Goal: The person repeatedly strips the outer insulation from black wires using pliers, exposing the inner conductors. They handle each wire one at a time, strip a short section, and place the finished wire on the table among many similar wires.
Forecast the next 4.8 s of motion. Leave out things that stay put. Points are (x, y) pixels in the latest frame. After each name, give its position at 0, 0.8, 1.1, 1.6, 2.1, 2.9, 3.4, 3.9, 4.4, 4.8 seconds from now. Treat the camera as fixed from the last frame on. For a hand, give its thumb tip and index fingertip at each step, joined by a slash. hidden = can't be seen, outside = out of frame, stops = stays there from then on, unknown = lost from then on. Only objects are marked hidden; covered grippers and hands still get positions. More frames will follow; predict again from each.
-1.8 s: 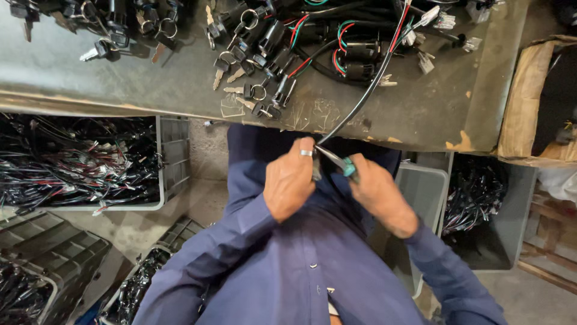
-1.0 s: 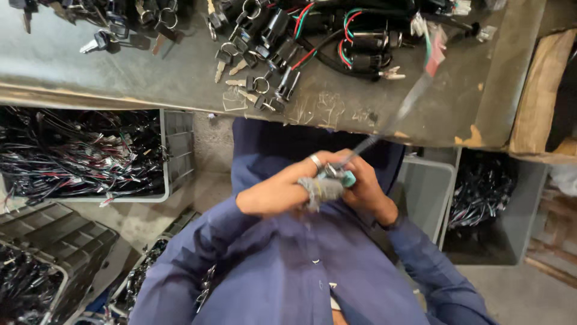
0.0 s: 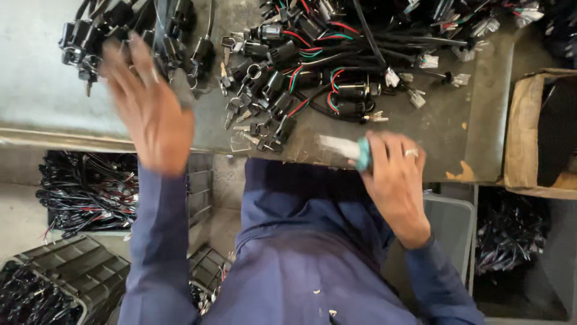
teal-handled needle-nose pliers: (361, 153) (369, 124) stops
black wire with ignition switch: hidden outside (383, 9) (408, 171) (394, 199) (397, 175) (385, 175) (395, 185) (390, 178) (387, 156)
left hand: (184, 91)/(142, 48) (343, 23)/outside (354, 40)/(346, 4) (352, 202)/(357, 189) (353, 218)/(357, 205) (339, 206)/(344, 190) (341, 195)/(341, 167) (326, 214)/(351, 181) (343, 217)/(349, 189) (338, 184)/(328, 170)
right hand: (364, 173)/(372, 149) (374, 138)/(377, 121) (341, 124)/(343, 106) outside/(563, 86) (539, 147)/(506, 162) (401, 179)/(385, 183) (371, 185)/(373, 175) (358, 195)/(371, 173) (358, 200)/(371, 179) (346, 199)/(354, 177)

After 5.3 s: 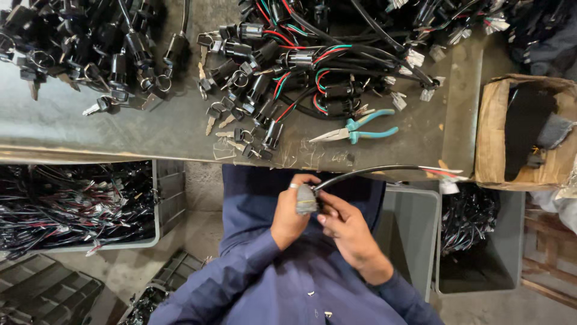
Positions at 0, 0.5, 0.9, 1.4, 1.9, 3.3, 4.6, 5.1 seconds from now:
teal-handled needle-nose pliers: (352, 132) (352, 132) (353, 131) (392, 178) (364, 203) (341, 201) (338, 145) (352, 134)
black wire with ignition switch: (361, 172) (381, 199) (372, 140) (358, 135) (374, 183) (341, 158) hidden (141, 50)
left hand: (308, 196)/(314, 181) (339, 210)/(347, 196) (332, 172)/(331, 164) (314, 170)/(312, 165) (330, 192)/(337, 179) (305, 190)/(303, 179) (307, 68)/(322, 31) (347, 198)/(357, 187)
right hand: (323, 219)/(319, 195) (343, 217)/(339, 204) (359, 156)/(369, 131) (371, 195)/(384, 178) (360, 211)/(356, 188) (342, 207)/(345, 198) (349, 164)/(350, 138) (525, 68)/(482, 102)

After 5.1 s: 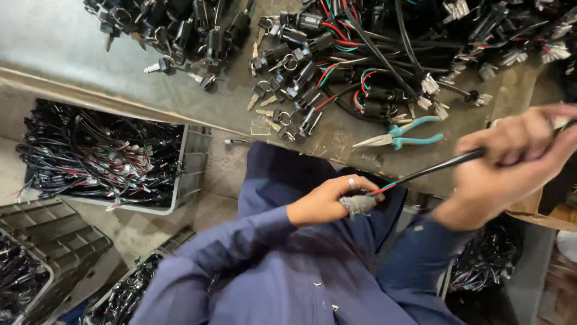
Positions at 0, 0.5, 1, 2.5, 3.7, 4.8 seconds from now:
teal-handled needle-nose pliers: (396, 137) (396, 137) (396, 137) (396, 137) (404, 206) (362, 199)
black wire with ignition switch: (424, 172) (410, 203) (404, 181) (380, 170) (368, 148) (360, 153)
left hand: (371, 204)/(382, 195) (356, 220)/(369, 205) (348, 208)/(353, 176) (341, 189)/(342, 171) (332, 171)/(339, 168) (332, 193)/(333, 184)
right hand: outside/(537, 127) outside/(541, 190) (386, 186)/(389, 166) (348, 208)/(352, 185) (377, 220)/(380, 211) (369, 208)/(365, 186)

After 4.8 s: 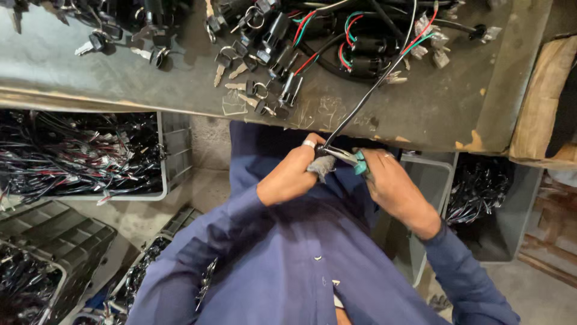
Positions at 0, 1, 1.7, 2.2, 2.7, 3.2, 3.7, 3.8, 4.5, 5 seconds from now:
teal-handled needle-nose pliers: (359, 163) (342, 171) (364, 107) (395, 93) stops
black wire with ignition switch: hidden hidden hidden hidden (407, 152) (398, 148) (410, 157) (410, 157) (399, 137) (387, 127)
left hand: (326, 161)/(326, 151) (308, 165)/(309, 142) (208, 24)/outside unknown
right hand: (367, 171)/(361, 149) (335, 181)/(342, 168) (364, 129)/(381, 97) (425, 132)/(402, 94) (518, 143)/(475, 142) (495, 127)/(466, 121) (365, 171)/(369, 159) (355, 167)/(361, 158) (353, 163)/(373, 127) (338, 190)/(338, 159)

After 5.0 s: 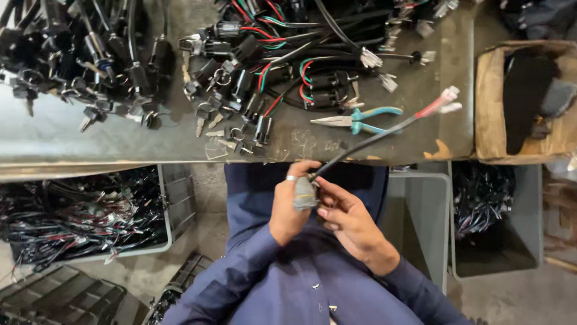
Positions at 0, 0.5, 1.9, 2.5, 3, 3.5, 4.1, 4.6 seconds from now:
teal-handled needle-nose pliers: (356, 121) (356, 121) (340, 189) (339, 195) (332, 198) (326, 198) (337, 198) (333, 195)
black wire with ignition switch: (356, 148) (381, 174) (325, 143) (333, 150) (331, 149) (334, 151) (351, 165) (338, 153)
left hand: (313, 187)/(314, 165) (338, 195)/(339, 174) (307, 202)/(305, 169) (311, 194)/(309, 186) (294, 193)/(293, 177) (295, 197)/(293, 175) (324, 210)/(335, 183) (302, 201)/(301, 162)
right hand: (323, 212)/(319, 183) (336, 203)/(330, 189) (347, 204)/(333, 176) (350, 205)/(334, 184) (332, 205)/(334, 196) (325, 210)/(326, 195) (330, 197)/(322, 183) (328, 201)/(335, 191)

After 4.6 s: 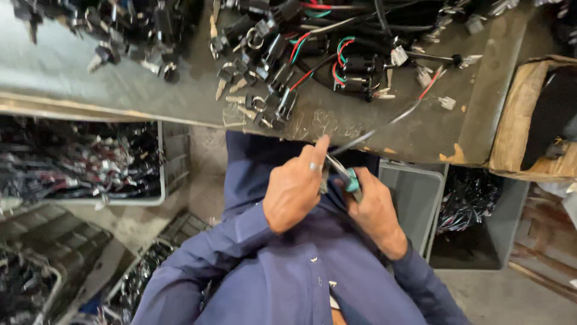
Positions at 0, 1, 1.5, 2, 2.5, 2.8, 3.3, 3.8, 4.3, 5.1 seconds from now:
teal-handled needle-nose pliers: (351, 181) (391, 90) stops
black wire with ignition switch: hidden outside (361, 118) (377, 108) (376, 156) (410, 179) (389, 147) (381, 150) (381, 130) (395, 138)
switch with red and green leads and black sleeve: hidden hidden hidden (359, 62) (342, 19) stops
left hand: (316, 182)/(323, 141) (315, 41)/(331, 6) (343, 166)/(352, 154) (334, 170)/(340, 161) (347, 183)/(350, 168) (343, 198)/(354, 184) (332, 180)/(336, 162) (327, 187)/(339, 151) (333, 171)/(335, 146) (344, 165)/(350, 150)
right hand: (342, 185)/(351, 176) (390, 111)/(394, 88) (407, 31)/(406, 36) (419, 29)/(413, 15) (529, 107)/(487, 120) outside/(557, 153) (357, 164)/(354, 157) (340, 165)/(344, 158) (347, 174)/(340, 157) (344, 179)/(341, 162)

